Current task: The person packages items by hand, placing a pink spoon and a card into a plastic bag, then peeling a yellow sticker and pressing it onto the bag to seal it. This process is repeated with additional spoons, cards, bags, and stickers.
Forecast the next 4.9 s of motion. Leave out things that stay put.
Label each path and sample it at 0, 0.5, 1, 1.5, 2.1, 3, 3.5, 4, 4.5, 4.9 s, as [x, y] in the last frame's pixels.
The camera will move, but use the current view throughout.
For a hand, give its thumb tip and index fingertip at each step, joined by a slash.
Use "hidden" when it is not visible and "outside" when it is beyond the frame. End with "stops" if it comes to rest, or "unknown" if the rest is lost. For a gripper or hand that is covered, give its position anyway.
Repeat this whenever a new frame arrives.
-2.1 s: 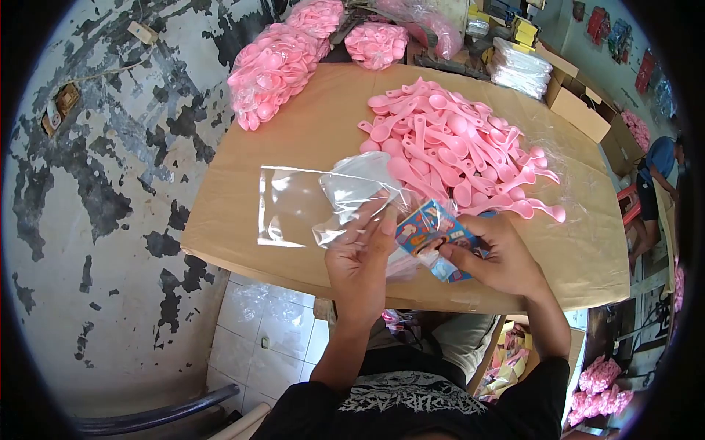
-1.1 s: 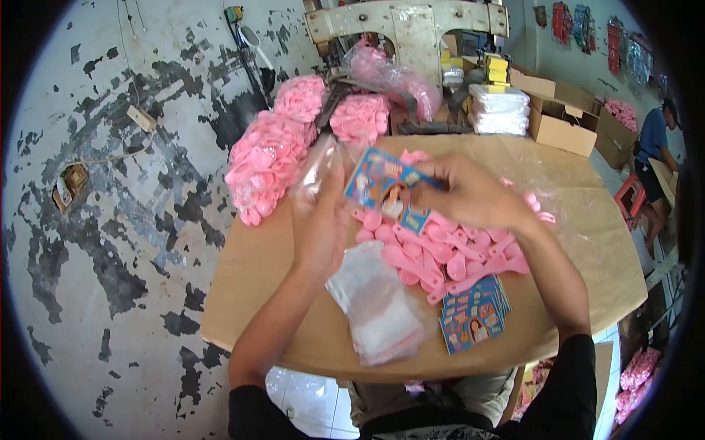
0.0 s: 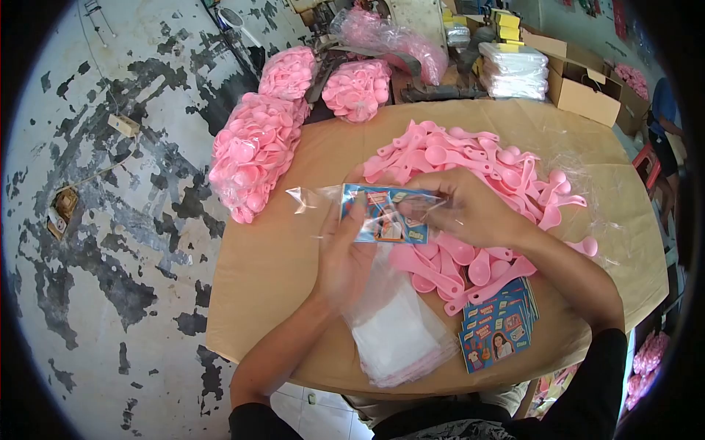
clear plastic bag: [361, 211] [355, 209] [331, 197] [334, 211] [351, 225] [448, 255] [450, 273] [447, 287] [445, 291] [425, 268]
blue picture card with yellow back: [384, 214] [341, 208] [319, 200] [316, 213] [332, 227] [465, 274] [452, 302] [450, 312] [446, 315] [433, 292]
pink plastic spoon: hidden hidden [435, 144] [383, 196] [384, 222] [433, 242] [436, 260] [437, 270] [436, 273] [415, 247]
left hand: [359, 205]/[361, 166] [359, 204]/[343, 174] [331, 187]/[318, 168] [331, 195]/[340, 172] [370, 216]/[355, 180] [451, 284]/[444, 257] [413, 242]/[431, 224] [418, 247]/[420, 215] [419, 248]/[426, 224] [395, 221]/[413, 207]
right hand: [403, 221]/[399, 213] [431, 237]/[436, 223] [457, 112]/[457, 137] [424, 164]/[422, 200] [414, 223]/[412, 210] [435, 192]/[440, 175] [454, 200]/[449, 194] [438, 230]/[435, 214] [450, 225]/[453, 211] [550, 121]/[539, 120]

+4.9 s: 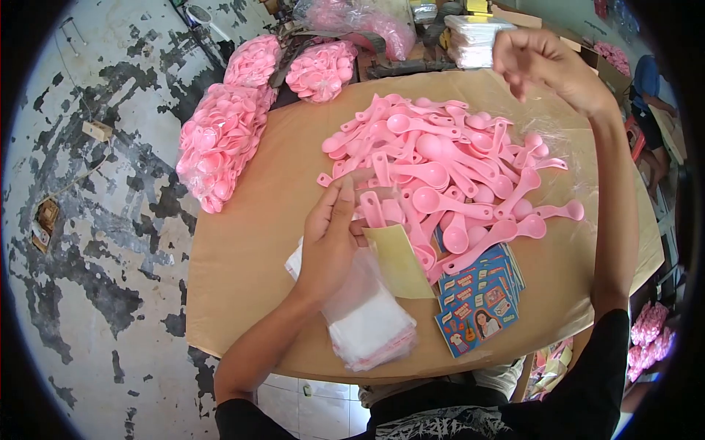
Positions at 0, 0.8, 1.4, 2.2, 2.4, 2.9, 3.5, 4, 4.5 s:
clear plastic bag: [388, 236] [384, 215] [371, 210] [380, 219] [378, 228] [385, 235] [599, 365] hidden hidden
blue picture card with yellow back: [399, 262] [390, 230] [375, 222] [383, 227] [379, 238] [387, 246] [601, 368] hidden hidden
pink plastic spoon: [374, 214] [362, 184] [351, 177] [361, 189] [361, 188] [366, 191] hidden hidden hidden
clear plastic bag: hidden hidden hidden hidden hidden hidden [357, 309] [361, 307] [422, 262]
left hand: [348, 186]/[370, 173] [341, 177]/[363, 162] [339, 178]/[355, 161] [340, 189]/[357, 168] [333, 190]/[358, 180] [359, 209]/[349, 204] [333, 278]/[334, 262] [336, 318]/[336, 300] [349, 323]/[358, 293]
right hand: [511, 68]/[500, 70] [382, 182]/[374, 176] [382, 164]/[359, 154] [421, 175]/[390, 184] [423, 176]/[398, 187] [428, 168]/[414, 181] [605, 320]/[600, 301] [378, 305]/[394, 290] [442, 247]/[425, 238]

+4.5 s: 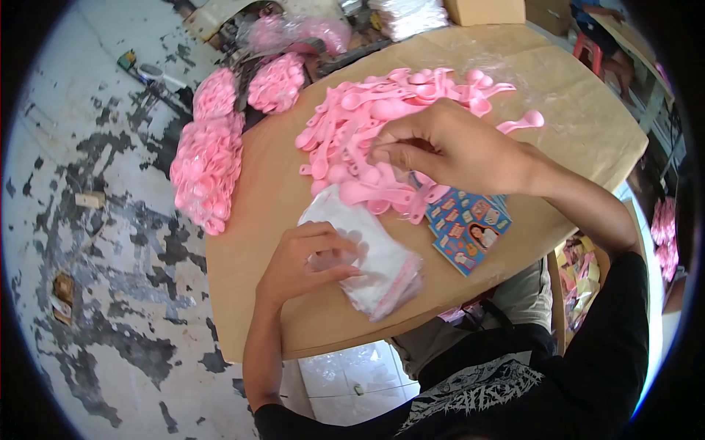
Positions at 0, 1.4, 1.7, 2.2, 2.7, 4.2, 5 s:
clear plastic bag: [388, 181] [311, 173] [327, 170] [350, 182] [382, 179] [344, 176] [291, 54]
blue picture card with yellow back: [471, 235] [401, 146] [402, 172] [401, 181] [382, 180] [339, 176] [264, 70]
pink plastic spoon: hidden hidden hidden hidden hidden [425, 150] [329, 17]
left hand: [356, 270]/[355, 241] [338, 154]/[342, 146] [356, 160]/[359, 147] [387, 176]/[395, 167] [364, 161]/[377, 135] [328, 160]/[357, 136] [313, 163]/[343, 139]
right hand: [396, 161]/[383, 162] [422, 149]/[417, 146] [421, 168]/[412, 163] [420, 175]/[411, 175] [419, 182]/[414, 182] [458, 128]/[456, 120] [329, 7]/outside

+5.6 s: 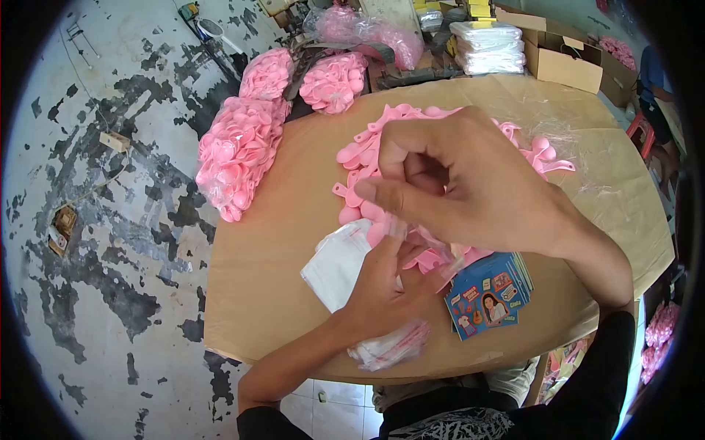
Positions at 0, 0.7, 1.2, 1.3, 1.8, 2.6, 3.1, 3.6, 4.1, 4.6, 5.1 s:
clear plastic bag: [424, 242] [405, 235] [400, 236] [398, 236] [398, 239] [389, 228] [384, 232] [377, 237] [385, 246] [395, 247] [402, 248]
blue picture card with yellow back: [454, 253] [424, 260] [406, 256] [403, 256] [403, 260] [395, 248] [386, 240] [378, 243] [385, 252] [396, 251] [404, 252]
pink plastic spoon: [423, 251] [401, 234] [386, 222] [383, 222] [379, 226] [369, 205] [361, 197] hidden hidden hidden hidden
left hand: [446, 277]/[433, 210] [401, 237]/[405, 211] [370, 217]/[385, 190] [367, 212]/[383, 194] [377, 223]/[391, 205] [352, 207]/[364, 178] [341, 202]/[358, 175] [335, 205]/[347, 190] [321, 218]/[345, 221] [346, 217]/[350, 222] [376, 230]/[362, 224]
right hand: [377, 186]/[418, 188] [385, 210]/[387, 201] [383, 199]/[388, 184] [386, 206]/[394, 192] [396, 214]/[393, 200] [389, 201]/[377, 185] [401, 184]/[370, 178] [418, 191]/[384, 202] [413, 194]/[388, 204] [424, 194]/[396, 206] [427, 195]/[401, 206]

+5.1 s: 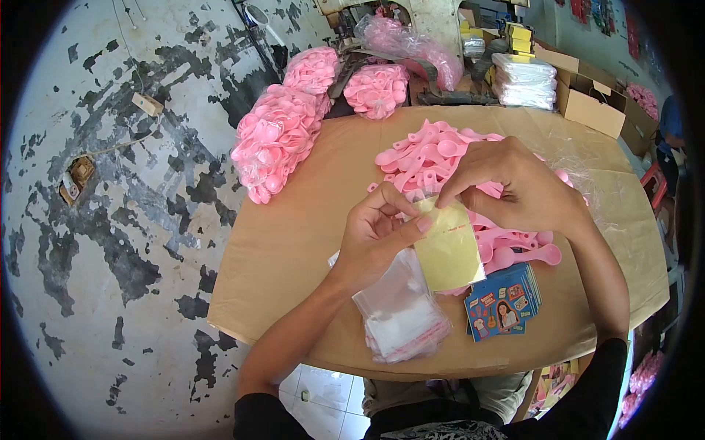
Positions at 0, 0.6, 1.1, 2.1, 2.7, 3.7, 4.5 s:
clear plastic bag: [446, 241] [429, 256] [442, 256] [439, 255] stops
blue picture card with yellow back: [447, 244] [429, 261] [442, 259] [439, 259] stops
left hand: [425, 222]/[413, 216] [417, 223]/[407, 213] [438, 234]/[428, 222] [439, 230]/[430, 217] [437, 229]/[432, 216] [437, 228]/[430, 211] [432, 227]/[427, 212]
right hand: [473, 198]/[452, 203] [473, 216]/[444, 219] [551, 409]/[547, 422] [591, 333]/[603, 336] [588, 320]/[601, 328] [550, 351]/[560, 342] outside/[552, 421]

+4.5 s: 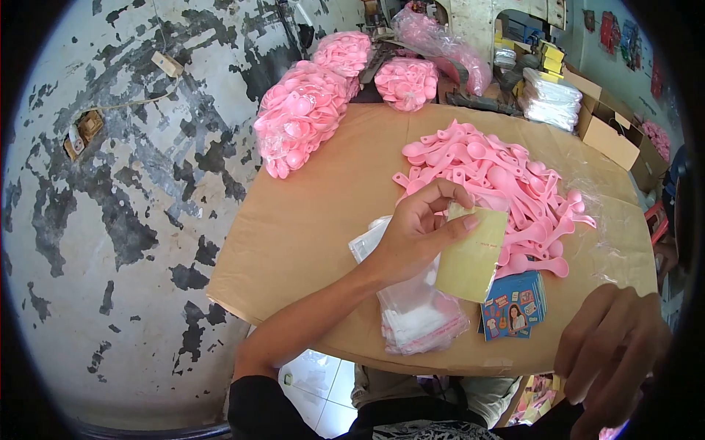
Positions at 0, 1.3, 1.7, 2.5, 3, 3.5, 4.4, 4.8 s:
clear plastic bag: [471, 250] [491, 246] [490, 271] [497, 268] [492, 285] [499, 278] [505, 269] [503, 263]
blue picture card with yellow back: [471, 253] [490, 252] [488, 280] [491, 294] [489, 302] [495, 301] [502, 292] [500, 287]
left hand: [473, 222]/[469, 207] [481, 223]/[488, 189] [483, 225]/[486, 218] [489, 220]/[491, 215] [485, 237]/[487, 219] [487, 237]/[491, 220] [486, 227]/[492, 212] [479, 220]/[487, 205]
right hand: [613, 405]/[602, 387] [523, 234]/[512, 236] [521, 255]/[521, 205] [528, 220]/[524, 215] [507, 235]/[508, 215] [542, 207]/[548, 203] [537, 236]/[538, 231] [617, 215]/[616, 209]

